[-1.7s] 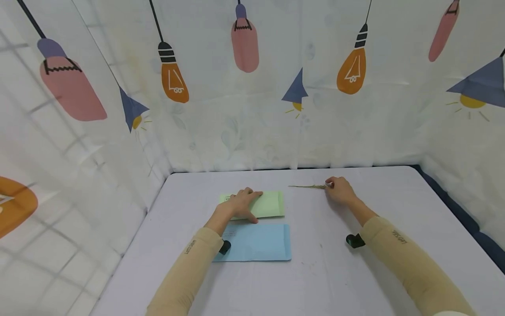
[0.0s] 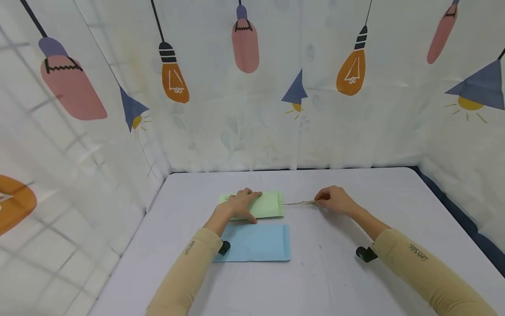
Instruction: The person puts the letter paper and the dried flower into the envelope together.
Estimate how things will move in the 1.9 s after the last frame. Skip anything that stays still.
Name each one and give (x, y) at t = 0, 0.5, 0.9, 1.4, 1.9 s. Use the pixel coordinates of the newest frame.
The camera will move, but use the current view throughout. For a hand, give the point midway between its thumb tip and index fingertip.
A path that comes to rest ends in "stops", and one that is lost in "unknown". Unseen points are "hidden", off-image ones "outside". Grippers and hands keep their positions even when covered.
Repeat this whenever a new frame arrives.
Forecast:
dried flower sprig: (304, 203) (293, 202) (284, 205) stops
right hand: (311, 203) (299, 204) (289, 204) (282, 205) (281, 206)

